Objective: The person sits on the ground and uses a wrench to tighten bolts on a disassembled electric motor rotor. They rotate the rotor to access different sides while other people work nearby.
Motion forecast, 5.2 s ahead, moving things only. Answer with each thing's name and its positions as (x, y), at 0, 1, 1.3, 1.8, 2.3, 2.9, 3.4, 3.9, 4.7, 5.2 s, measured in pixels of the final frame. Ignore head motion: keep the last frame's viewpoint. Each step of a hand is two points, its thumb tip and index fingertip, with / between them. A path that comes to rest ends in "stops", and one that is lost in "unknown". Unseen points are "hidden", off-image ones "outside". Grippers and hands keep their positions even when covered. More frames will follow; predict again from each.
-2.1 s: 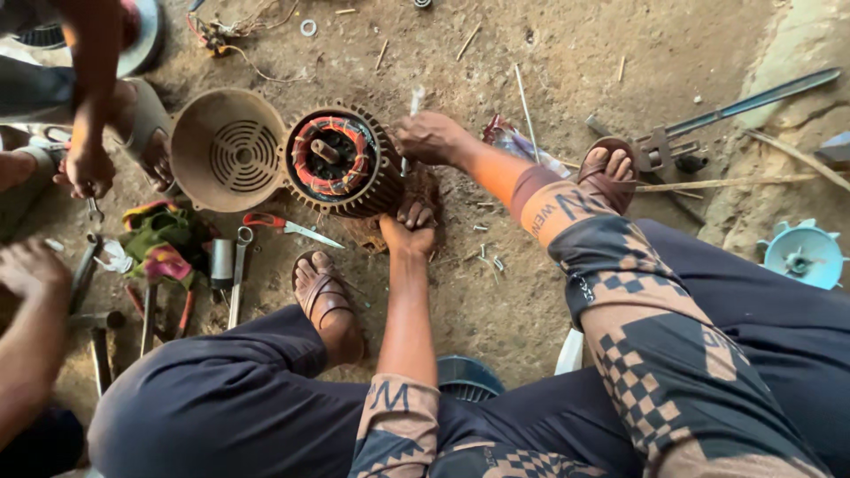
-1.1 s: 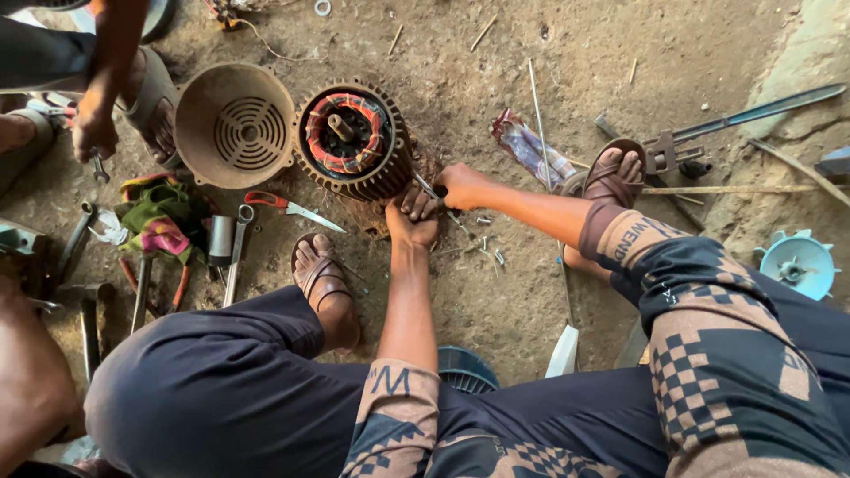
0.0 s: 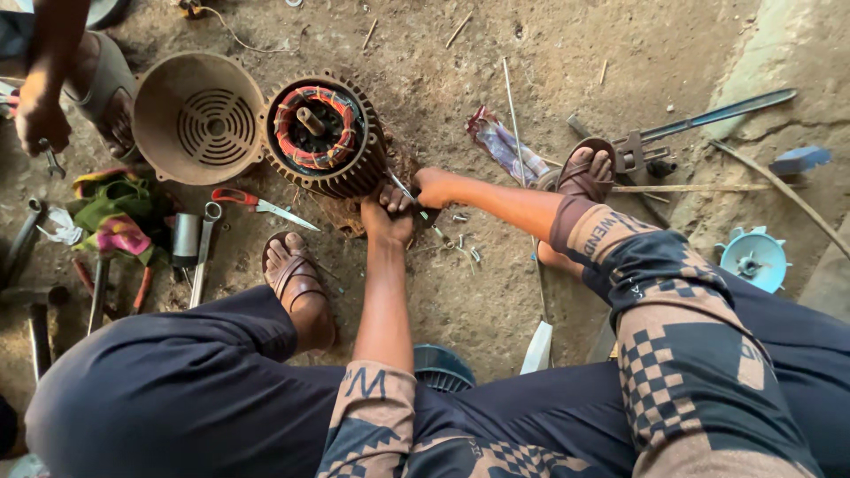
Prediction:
small silver ring wrench: (413, 202) (418, 160) (417, 198) (408, 148) (411, 199) (407, 141) (410, 199) (404, 142) (384, 218) (395, 205)
left hand: (380, 179)/(379, 193) (379, 177)/(380, 191) (377, 178)/(382, 188) (377, 178)/(377, 189) (374, 179)/(377, 190) (376, 178)/(376, 191) (380, 176)/(375, 196) (382, 176)/(373, 196) (369, 179)/(361, 193) (368, 180)/(362, 194)
right hand: (424, 201)/(423, 198) (426, 150)/(435, 156) (429, 200)/(426, 196) (418, 132)/(430, 137) (423, 204)/(423, 199) (412, 118)/(428, 131) (424, 212)/(423, 216) (422, 132)/(438, 133) (393, 220)/(393, 220) (394, 223)/(400, 212)

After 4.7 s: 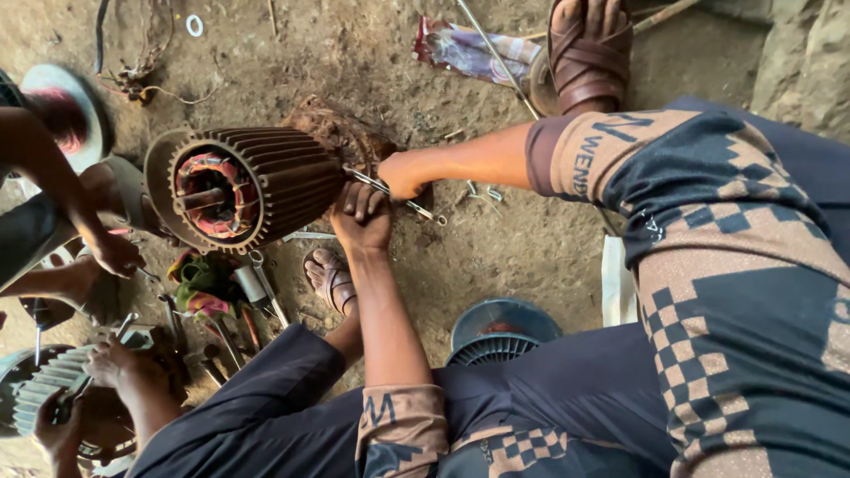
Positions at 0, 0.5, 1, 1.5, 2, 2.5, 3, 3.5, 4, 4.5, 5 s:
small silver ring wrench: (394, 195) (392, 183) (388, 178) (390, 165) (378, 169) (324, 128) (387, 153) (386, 192) (323, 119) (386, 139) (386, 161)
left hand: (337, 185)/(335, 204) (337, 186)/(338, 205) (339, 187)/(340, 205) (332, 184)/(336, 202) (337, 186)/(342, 198) (332, 189)/(337, 201) (337, 186)/(341, 206) (330, 190)/(335, 203) (333, 189)/(340, 206) (342, 181)/(346, 187) (333, 183)/(341, 200)
right hand: (404, 193)/(406, 191) (397, 203)/(402, 185) (396, 184)/(397, 172) (397, 177)/(387, 166) (387, 185)/(385, 169) (320, 115)/(336, 110) (398, 156)/(411, 152) (374, 202)/(383, 198) (314, 100)/(332, 91) (395, 143)/(405, 134) (392, 173)/(398, 165)

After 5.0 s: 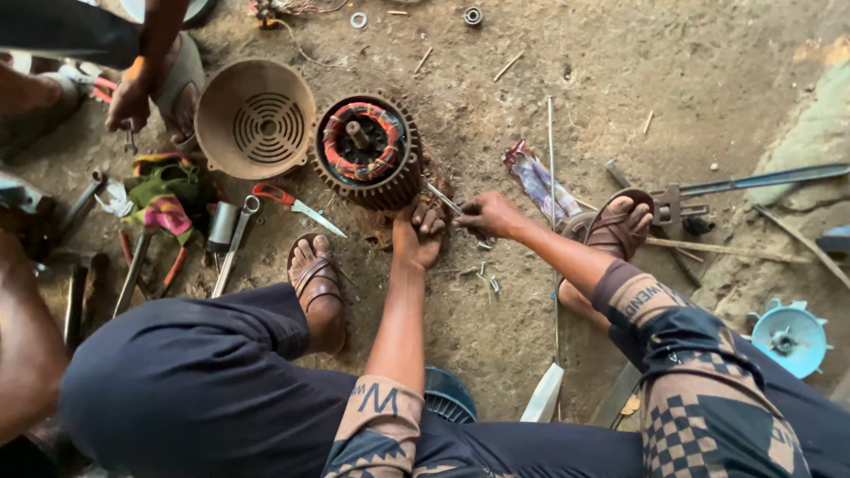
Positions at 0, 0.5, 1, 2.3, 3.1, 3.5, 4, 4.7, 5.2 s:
small silver ring wrench: (457, 210) (464, 211) (461, 206) (451, 223) (464, 205) (437, 143) (455, 221) (467, 203) (470, 221)
left hand: (413, 196)/(411, 212) (423, 196)/(420, 209) (416, 195)/(415, 203) (410, 201)/(413, 209) (409, 201)/(413, 208) (414, 199)/(409, 213) (437, 196)/(443, 211) (423, 197)/(427, 193) (431, 197)/(430, 203)
right hand: (457, 221)/(460, 219) (467, 228)/(480, 234) (459, 215)/(469, 228) (454, 233)/(458, 228) (460, 213)/(469, 208) (445, 125)/(439, 124) (474, 241)/(477, 241) (479, 212)/(473, 203) (468, 228)/(457, 215)

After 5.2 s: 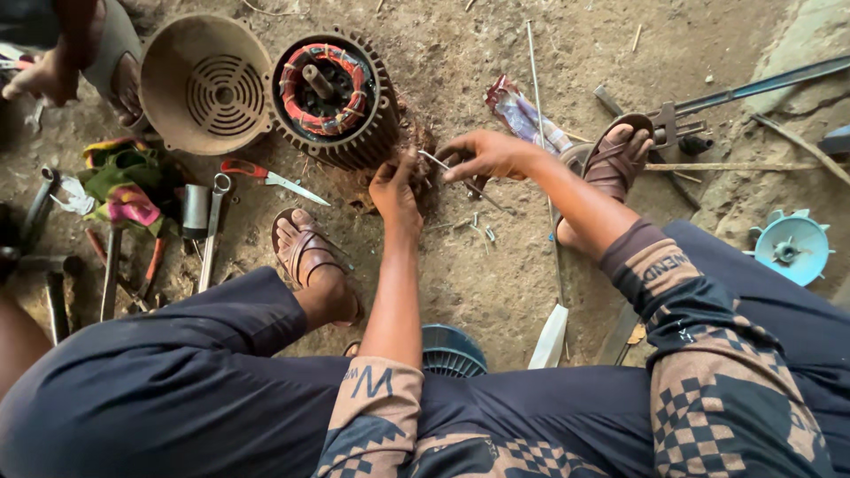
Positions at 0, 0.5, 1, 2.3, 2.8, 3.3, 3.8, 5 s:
small silver ring wrench: (452, 171) (434, 167) (429, 174) (431, 182) (439, 134) (426, 130) (428, 116) (421, 177)
left hand: (407, 151)/(407, 158) (397, 159)/(404, 174) (428, 181)/(428, 186) (458, 211)/(463, 208) (470, 212)/(473, 209) (470, 203)/(467, 198) (462, 195)/(461, 187) (389, 170)/(389, 167)
right hand: (450, 179)/(438, 167) (426, 167)/(420, 145) (410, 163)/(398, 141) (404, 148)/(389, 143) (398, 136)/(392, 146) (394, 147)/(391, 144) (392, 139)/(382, 131) (399, 153)/(389, 141)

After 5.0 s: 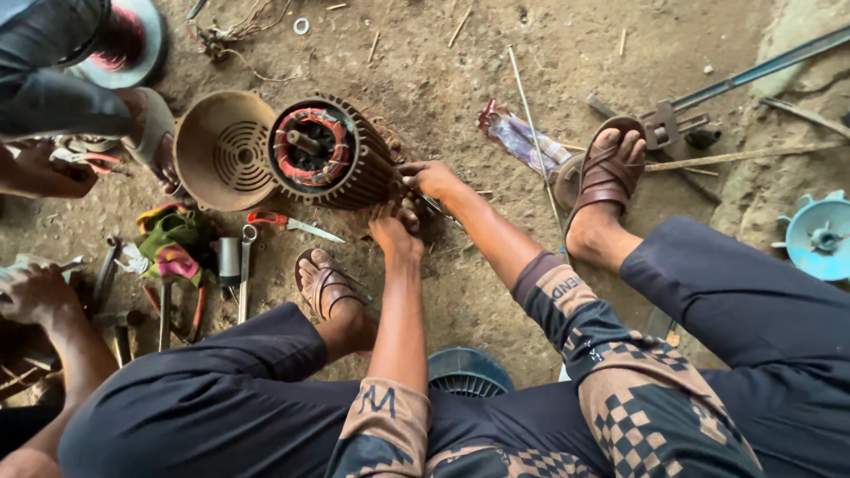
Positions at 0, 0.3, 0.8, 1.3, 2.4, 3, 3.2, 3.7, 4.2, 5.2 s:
small silver ring wrench: (428, 200) (429, 200) (419, 187) (437, 195) (447, 152) (443, 198) (451, 189) (454, 178) (448, 183) (457, 163)
right hand: (404, 181)/(394, 171) (405, 182)/(391, 171) (410, 187)/(409, 168) (457, 188)/(464, 198) (462, 122)/(467, 123) (480, 208)/(462, 208) (506, 191)/(487, 194) (515, 167)/(496, 170) (505, 177)/(497, 178) (492, 131)/(499, 138)

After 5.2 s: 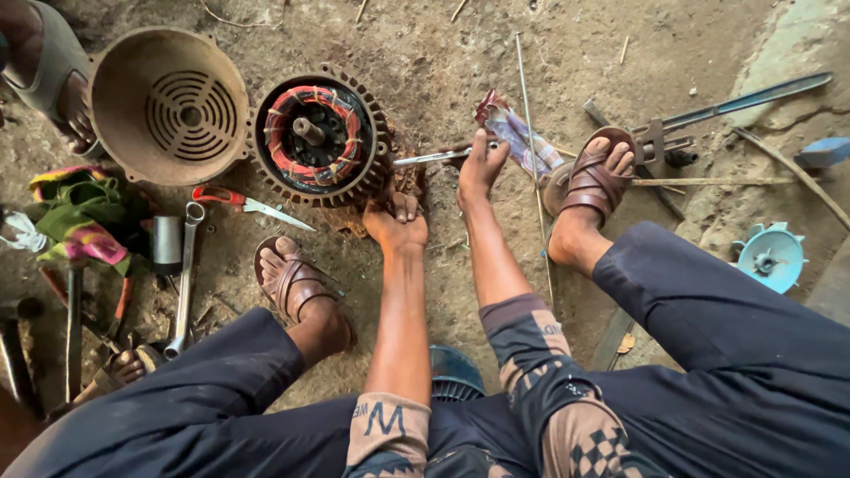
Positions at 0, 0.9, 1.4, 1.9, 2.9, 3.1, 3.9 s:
small silver ring wrench: (442, 155) (419, 129) (448, 163) (374, 286) (337, 226) (333, 228) (364, 233)
left hand: (378, 188)/(381, 188) (384, 186)/(387, 187) (336, 212)/(341, 205) (342, 206)/(347, 207) (329, 196)/(326, 189) (326, 196)/(324, 189) (318, 193)/(325, 195)
right hand: (483, 126)/(488, 134) (439, 74)/(455, 73) (488, 150)/(470, 152) (372, 293)/(366, 291) (326, 268)/(329, 255) (319, 267)/(329, 261) (370, 251)/(364, 253)

